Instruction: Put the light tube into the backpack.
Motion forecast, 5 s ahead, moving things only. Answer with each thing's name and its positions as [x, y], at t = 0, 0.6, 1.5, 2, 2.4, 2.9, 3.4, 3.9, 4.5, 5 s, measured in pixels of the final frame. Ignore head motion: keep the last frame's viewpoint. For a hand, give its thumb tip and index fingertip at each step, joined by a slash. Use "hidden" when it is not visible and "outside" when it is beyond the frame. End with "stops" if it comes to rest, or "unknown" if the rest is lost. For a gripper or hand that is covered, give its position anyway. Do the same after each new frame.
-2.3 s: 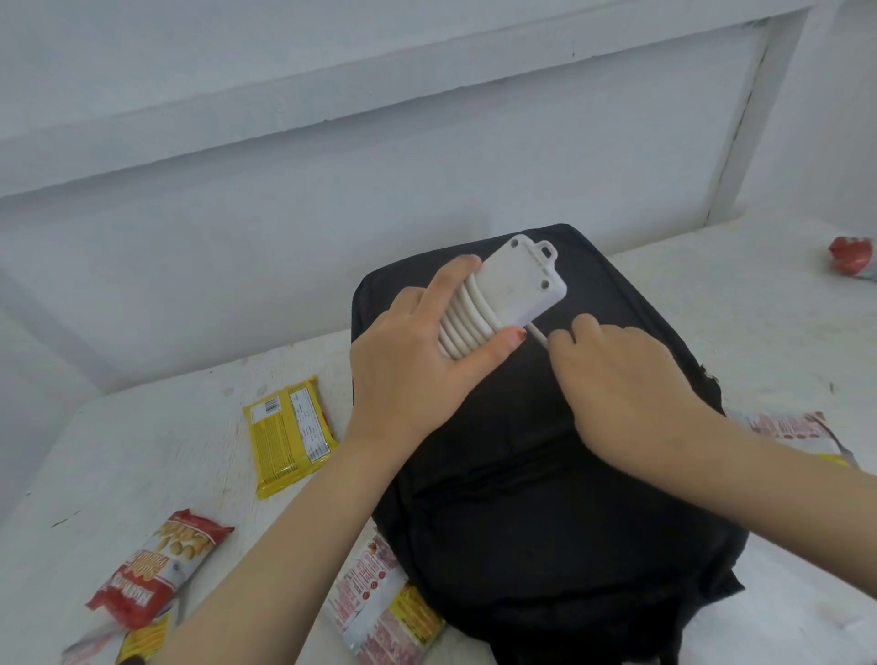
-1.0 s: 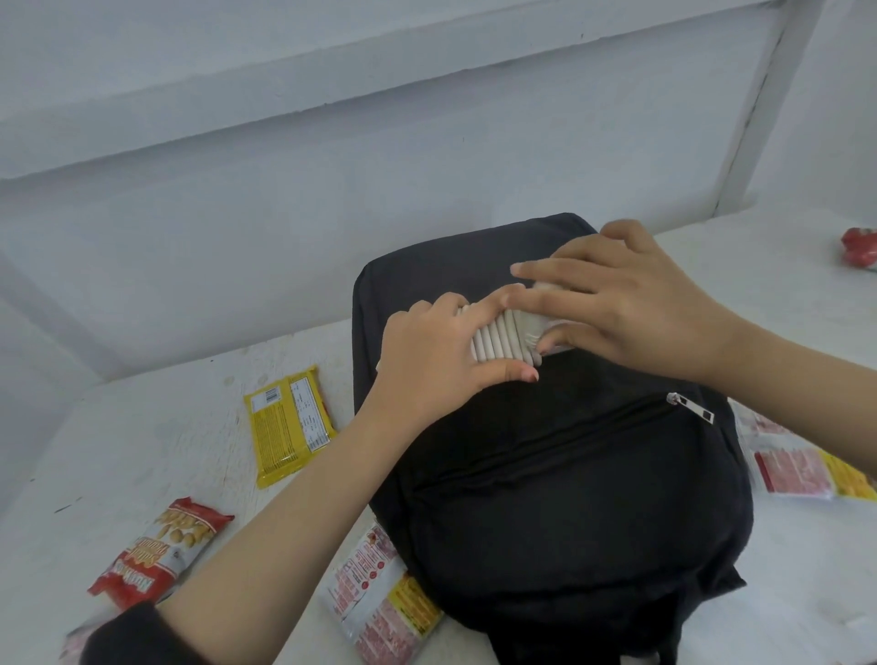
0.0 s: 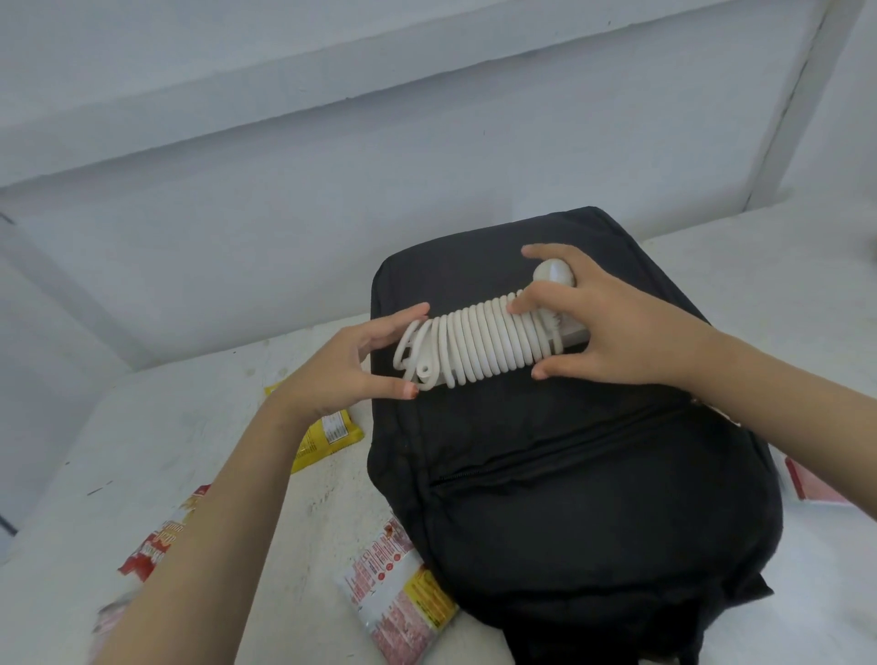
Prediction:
white power strip wrapped in its cord: [491, 339] [495, 345] [487, 353] [491, 387] [480, 420] [489, 491] [466, 536] [495, 617] outside outside
black backpack: [569, 425] [569, 425] [569, 425] [569, 425] [569, 425] [569, 425] [569, 425] [569, 425] [569, 425] [502, 390]
left hand: [424, 391]/[432, 310] [452, 392]/[439, 324] [445, 406]/[436, 320] [432, 417]/[434, 347] [402, 412]/[426, 359] [416, 429]/[455, 393] [421, 498]/[461, 405] [449, 563]/[507, 459] [509, 596]/[558, 487] [505, 497]/[527, 463]
right hand: [534, 373]/[510, 312] [540, 374]/[509, 312] [525, 385]/[485, 307] [530, 428]/[509, 340] [510, 475]/[520, 372] [502, 549]/[551, 437] [501, 608]/[558, 465] outside/[592, 545] outside outside

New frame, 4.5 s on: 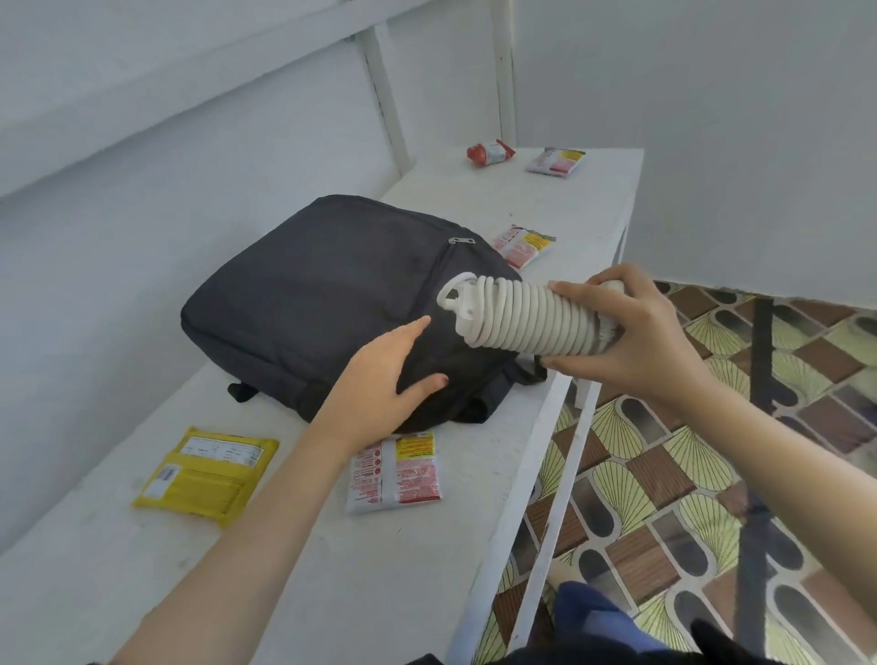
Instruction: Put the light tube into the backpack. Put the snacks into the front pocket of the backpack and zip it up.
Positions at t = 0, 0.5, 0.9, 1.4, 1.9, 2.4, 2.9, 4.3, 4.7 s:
white power strip wrapped in its cord: [530, 318] [552, 331] [523, 336] [393, 340] [376, 339] [390, 338] hidden hidden hidden
black backpack: [359, 308] [358, 309] [361, 305] [356, 287] [356, 294] [348, 302] [354, 307] [382, 321] [382, 321]
left hand: [447, 375]/[427, 307] [407, 323]/[404, 308] [356, 301]/[349, 255] [316, 265]/[345, 225] [323, 271]/[348, 232] [366, 302]/[314, 208] [435, 349]/[416, 317] [378, 337]/[379, 333] [387, 393]/[370, 389]
right hand: [550, 362]/[553, 285] [565, 378]/[575, 299] [545, 378]/[541, 303] [420, 367]/[406, 303] [423, 316]/[420, 295] [449, 306]/[503, 252] [458, 361]/[467, 262] [515, 249]/[498, 252] [509, 254]/[497, 243]

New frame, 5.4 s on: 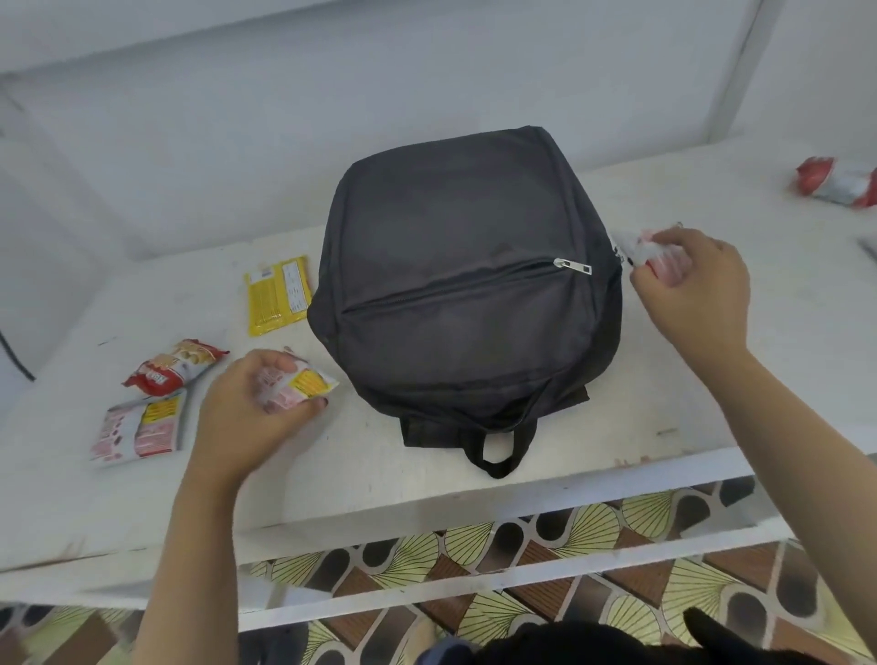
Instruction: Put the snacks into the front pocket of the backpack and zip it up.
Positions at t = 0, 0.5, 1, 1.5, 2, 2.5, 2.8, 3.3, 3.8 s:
pink, white and yellow sachet: [658, 255] [526, 174] [518, 169] [493, 221] [449, 261] [484, 227] [497, 239] hidden hidden
pink, white and yellow sachet: [292, 384] [387, 205] [405, 174] [404, 169] [404, 169] [404, 169] [404, 169] [404, 169] [402, 196]
left hand: [331, 397]/[299, 369] [420, 224]/[394, 193] [458, 252]/[463, 226] [433, 216]/[442, 198] [428, 175]/[432, 168] [433, 176]/[438, 169] [437, 194]/[440, 189] [395, 285]/[400, 266] [410, 288]/[399, 274]
right hand: [640, 267]/[650, 238] [527, 196]/[540, 156] [517, 191]/[537, 161] [499, 253]/[512, 222] [461, 301]/[457, 269] [428, 275]/[473, 233] [426, 284]/[484, 272] [447, 200]/[433, 171] [404, 212]/[421, 199]

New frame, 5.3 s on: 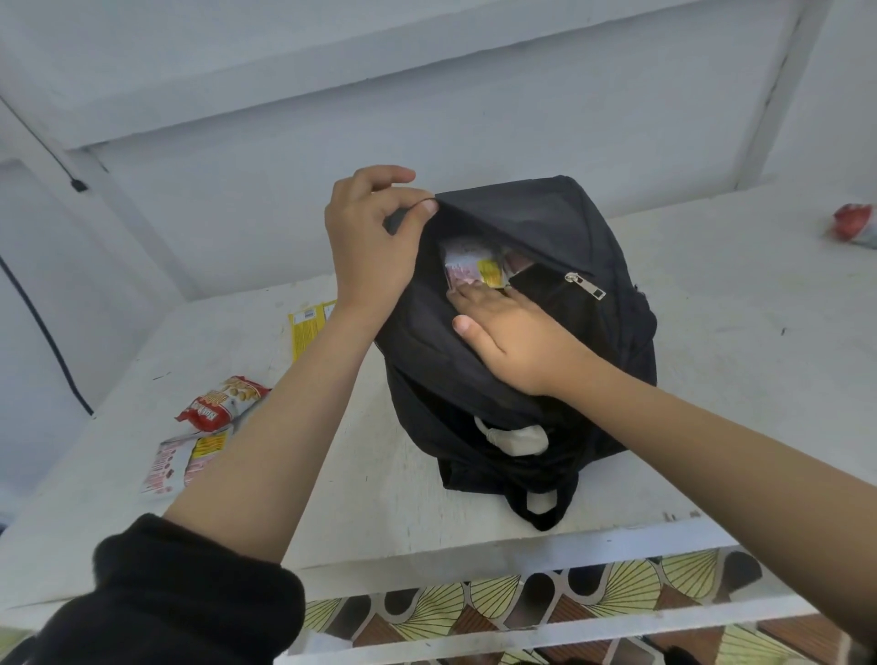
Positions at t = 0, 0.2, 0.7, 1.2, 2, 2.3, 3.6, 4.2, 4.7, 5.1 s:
pink, white and yellow sachet: [474, 266] [481, 255] [476, 253] hidden hidden hidden hidden hidden [477, 245] [477, 245]
pink, white and yellow sachet: [185, 462] [185, 462] [185, 462] [185, 462] [180, 463] [163, 429] [448, 243] [454, 233] hidden hidden
red biscuit packet: [222, 403] [222, 403] [222, 403] [222, 403] [214, 411] [218, 366] [550, 237] [577, 234] [514, 300] [452, 279]
left hand: [426, 194]/[432, 194] [426, 192]/[432, 193] [423, 197]/[427, 198] [326, 355]/[321, 347] [189, 483]/[170, 446] [173, 453]/[151, 426] [470, 264]/[469, 248] [463, 233]/[465, 234] [464, 192]/[465, 199] [461, 190]/[463, 198]
right hand: [455, 315]/[450, 289] [453, 298]/[458, 272] [456, 285]/[457, 262] [350, 424]/[332, 413] [234, 407]/[197, 387] [217, 379]/[213, 350] [547, 255]/[565, 220] [579, 257]/[604, 216] [519, 336]/[515, 306] [467, 314]/[462, 282]

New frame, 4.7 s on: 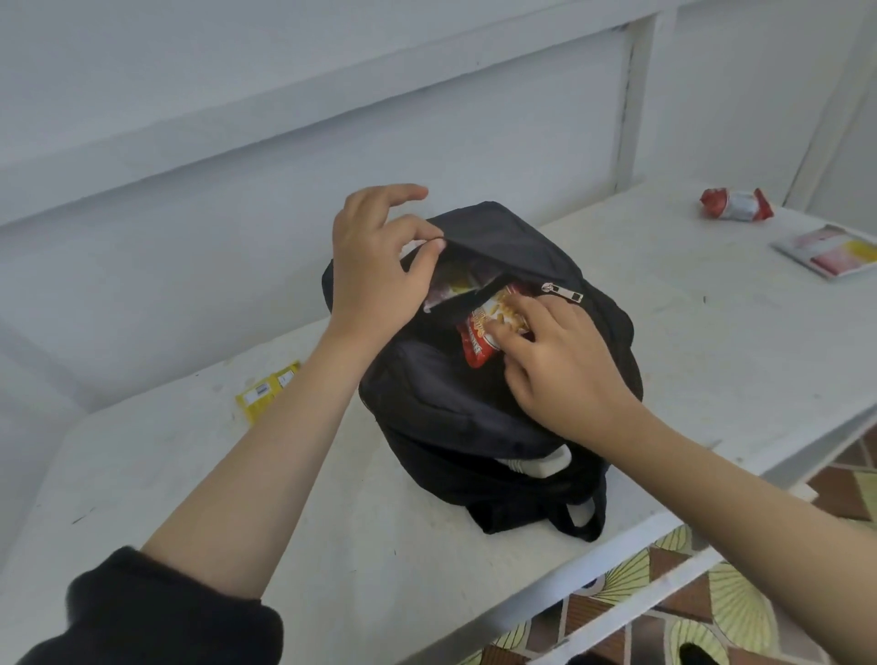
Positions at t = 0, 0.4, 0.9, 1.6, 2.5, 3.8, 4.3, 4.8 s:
pink, white and yellow sachet: hidden hidden hidden hidden [402, 262] [416, 325] [417, 315] [437, 335]
red biscuit packet: [496, 324] [431, 318] [419, 313] [405, 291] hidden [410, 286] hidden hidden
left hand: [437, 232]/[436, 238] [434, 230]/[435, 237] [421, 226]/[421, 229] [417, 229]/[419, 231] [397, 372]/[402, 363] [392, 258]/[396, 257] [392, 280]/[394, 277] [262, 463]/[270, 461]
right hand: [513, 357]/[500, 330] [460, 348]/[442, 318] [438, 342]/[416, 319] [414, 329]/[388, 293] [425, 258]/[427, 255] [460, 345]/[421, 323] [426, 343]/[392, 336] [289, 423]/[269, 400]

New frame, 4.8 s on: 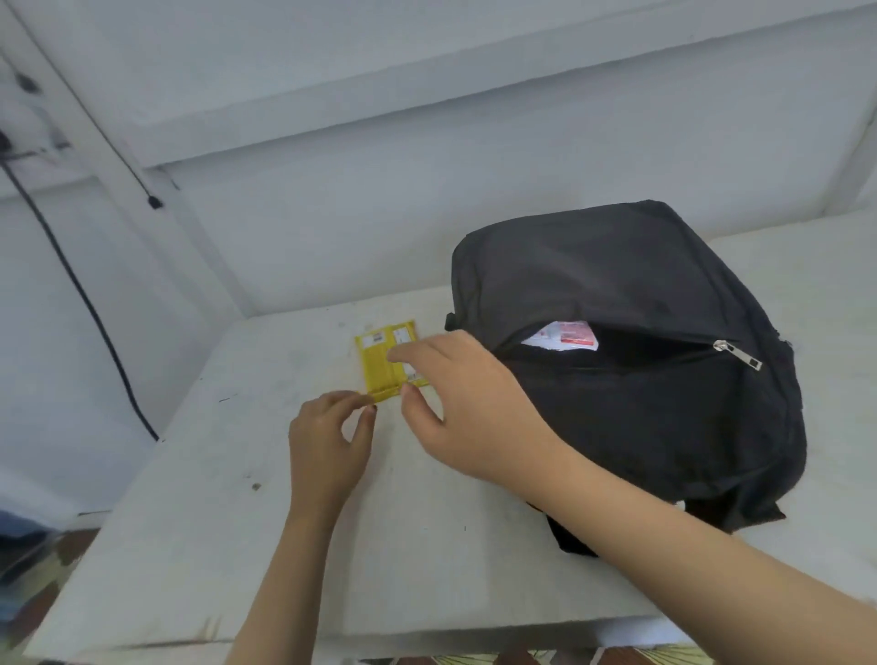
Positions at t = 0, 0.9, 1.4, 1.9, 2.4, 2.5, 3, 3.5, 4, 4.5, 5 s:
black backpack: [630, 363] [630, 363] [630, 363] [630, 363] [605, 368] [604, 367] [605, 367] [607, 371] stops
yellow snack packet: [391, 359] [387, 360] [329, 320] [574, 352] [643, 422] [651, 426] [646, 419] [602, 349] [618, 311] [591, 314] [609, 305]
left hand: [369, 406]/[373, 406] [334, 476]/[340, 458] [338, 444]/[345, 430] [456, 302]/[486, 298] [579, 360]/[602, 317] [570, 366]/[594, 329] [566, 265]/[575, 261] [569, 247]/[576, 244] stops
right hand: [407, 381]/[393, 355] [377, 390]/[399, 352] [326, 354]/[342, 309] [601, 426]/[595, 351] [686, 493]/[668, 413] [696, 496]/[676, 418] [687, 495]/[672, 415] [619, 404]/[614, 351] [605, 352]/[585, 334] [626, 354]/[599, 348] [580, 363]/[592, 310]

